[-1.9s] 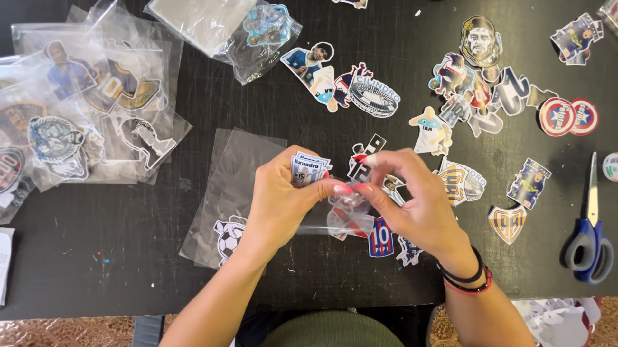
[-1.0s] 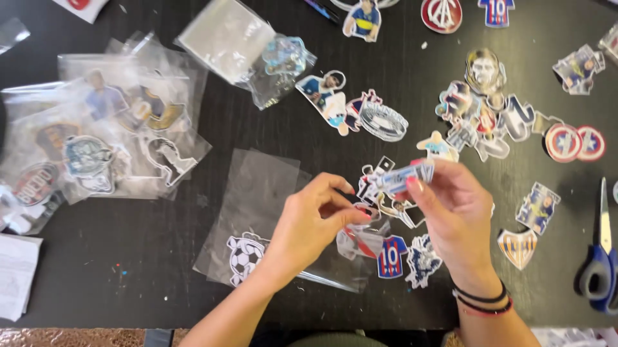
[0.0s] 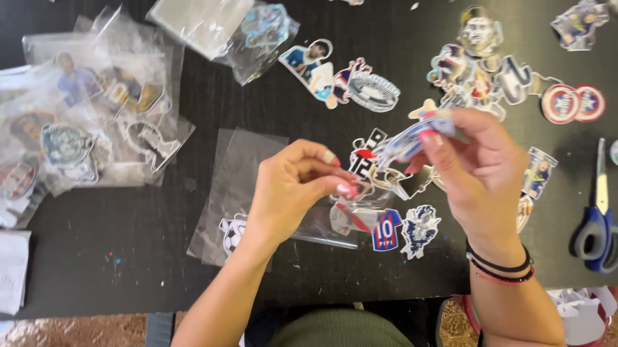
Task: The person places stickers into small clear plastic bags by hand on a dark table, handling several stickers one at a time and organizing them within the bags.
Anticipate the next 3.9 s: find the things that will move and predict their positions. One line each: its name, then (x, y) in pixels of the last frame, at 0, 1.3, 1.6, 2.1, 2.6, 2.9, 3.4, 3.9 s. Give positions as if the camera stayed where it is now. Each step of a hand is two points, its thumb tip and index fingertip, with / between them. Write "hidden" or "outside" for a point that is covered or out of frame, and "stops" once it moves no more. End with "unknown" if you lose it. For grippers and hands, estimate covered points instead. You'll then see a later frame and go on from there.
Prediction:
striped Leandro jersey stickers: (413, 138) (355, 181) (349, 188) (357, 207) (347, 241) (342, 238) (355, 221) hidden
clear plastic bag: (336, 218) (336, 210) (342, 206) (334, 225) (323, 249) (334, 214) (352, 207) (337, 183)
left hand: (347, 182)/(336, 167) (342, 175)/(331, 162) (335, 173)/(337, 150) (338, 205)/(321, 136) (346, 245)/(355, 170) (355, 216)/(351, 192) (345, 202)/(349, 182) (316, 216)/(323, 178)
right hand: (425, 138)/(429, 122) (360, 185)/(364, 158) (354, 185)/(359, 181) (371, 193)/(360, 189) (393, 203)/(359, 225) (362, 186)/(353, 178) (385, 157)/(374, 149) (384, 162)/(384, 135)

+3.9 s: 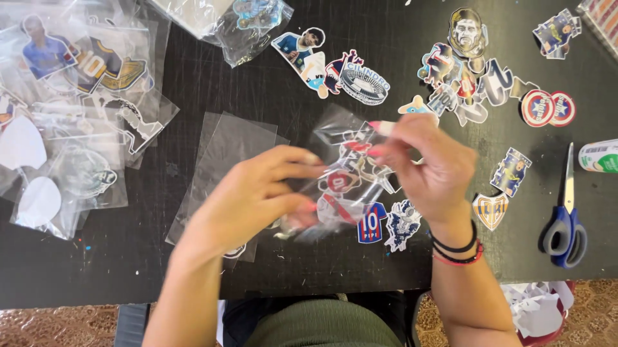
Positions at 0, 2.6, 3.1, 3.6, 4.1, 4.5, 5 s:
clear plastic bag: (328, 173) (241, 204) stops
clear plastic bag: hidden hidden outside outside outside outside (366, 121)
pack of clear bags: (220, 19) outside outside outside outside (211, 61) outside
left hand: (305, 206)/(314, 168) outside (64, 144)/(28, 134) (15, 97)/outside outside (248, 131)/(159, 57) (269, 33)/outside
right hand: (377, 153)/(378, 125) (218, 20)/(190, 0) (203, 5)/outside (211, 9)/(224, 13) outside outside (397, 19)/(403, 19)

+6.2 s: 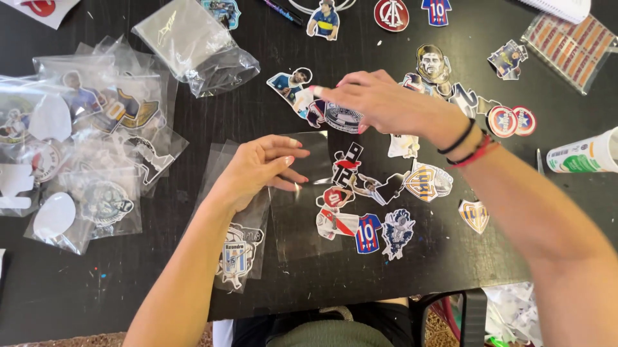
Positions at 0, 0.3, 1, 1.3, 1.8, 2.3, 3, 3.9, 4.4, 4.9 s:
clear plastic bag: (301, 195) (304, 194) (300, 194) (298, 198) (305, 206) (317, 163) (318, 139) (319, 278) (304, 238) (298, 232)
oval Cilindro stadium sticker: (343, 117) (345, 121) (362, 134) (342, 168) (348, 172) (342, 178) (378, 156) (370, 235) (349, 209) (379, 153)
left hand: (293, 159)/(300, 145) (286, 154)/(297, 143) (291, 148)/(284, 126) (301, 154)/(298, 135) (303, 170)/(293, 149) (294, 156)/(295, 136) (261, 132)/(244, 118) (294, 209)/(306, 180) (330, 208)/(329, 201) (320, 189)/(303, 171)
right hand: (360, 124)/(319, 92) (355, 125)/(307, 97) (365, 136)/(369, 97) (338, 175)/(347, 130) (350, 166)/(351, 135) (361, 163)/(333, 168) (386, 140)/(373, 137) (357, 233)/(355, 242) (335, 204)/(336, 203) (372, 152)/(376, 141)

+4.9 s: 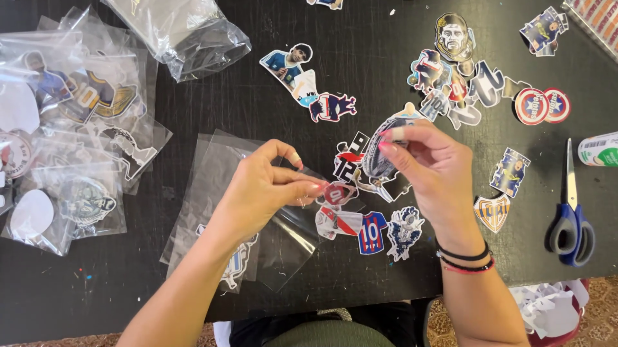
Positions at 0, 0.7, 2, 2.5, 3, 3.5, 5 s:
clear plastic bag: (295, 236) (295, 235) (296, 230) (298, 232) (315, 195) (233, 265) (186, 234)
oval Cilindro stadium sticker: (388, 147) (360, 165) (318, 200) (291, 246) (302, 226) (219, 281) (200, 243)
left hand: (319, 189)/(301, 167) (322, 187)/(304, 167) (319, 172)/(303, 160) (319, 171)/(304, 159) (284, 214)/(289, 191) (199, 267)/(194, 240) outside
right hand: (380, 147)/(385, 134) (360, 163)/(376, 144) (334, 187)/(344, 163) (319, 237)/(324, 151) (368, 175)/(418, 93) (269, 221)/(256, 161) (247, 191)/(248, 157)

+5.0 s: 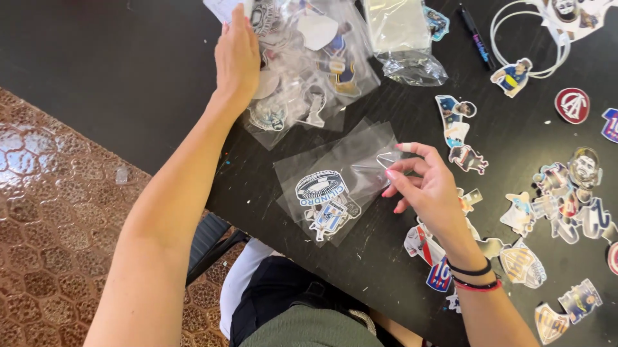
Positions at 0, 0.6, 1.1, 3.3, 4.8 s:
clear plastic bag: (338, 172) (335, 185) (340, 177) stops
oval Cilindro stadium sticker: (320, 188) (322, 200) (344, 208) hidden (304, 197)
turquoise-edged picture sticker: (436, 23) (436, 23) (436, 23) (436, 23) (513, 108)
folded handwritten paper: (226, 10) (225, 52) (221, 59) stops
left hand: (244, 25)/(245, 9) (243, 90)/(221, 64) (369, 225)/(364, 173) (347, 218)/(353, 202) (399, 184)/(417, 194)
right hand: (390, 172)/(399, 150) (373, 173)/(377, 151) (380, 178)/(386, 144) (475, 228)/(460, 206) (511, 102)/(512, 91)

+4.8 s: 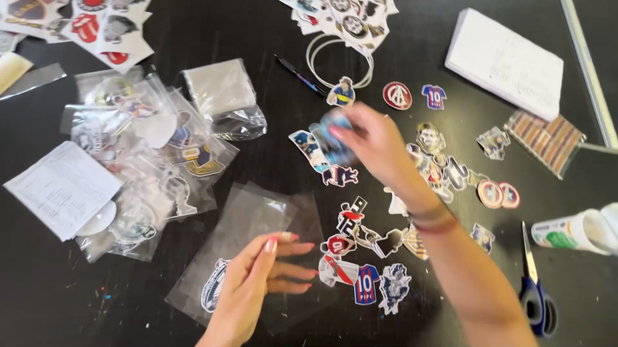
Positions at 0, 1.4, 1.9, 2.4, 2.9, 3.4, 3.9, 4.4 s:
clear plastic bag: (288, 255) (288, 255) (288, 255) (288, 255) (318, 277) (318, 281) (270, 170) (275, 180)
turquoise-edged picture sticker: (334, 137) (354, 226) (353, 231) (352, 230) (355, 231) (351, 228) (379, 248) (368, 260)
small turquoise picture sticker: hidden (418, 175) (411, 174) (407, 177) (420, 166) (352, 217) (376, 246) (365, 260)
navy and red character sticker: (428, 156) (428, 156) (412, 160) (407, 162) (406, 152) stops
left hand: (274, 244)/(297, 241) (338, 234)/(342, 238) (338, 235)/(340, 238) (339, 231)/(342, 232) (339, 241)/(341, 240) (338, 241)/(344, 241) (256, 179)/(262, 174) (259, 183)/(267, 179)
right hand: (330, 133)/(328, 123) (405, 173)/(439, 140) (399, 182)/(432, 147) (397, 183)/(435, 150) (420, 171)/(437, 151) (349, 226)/(353, 190) (363, 218)/(356, 210) (343, 224)/(331, 237)

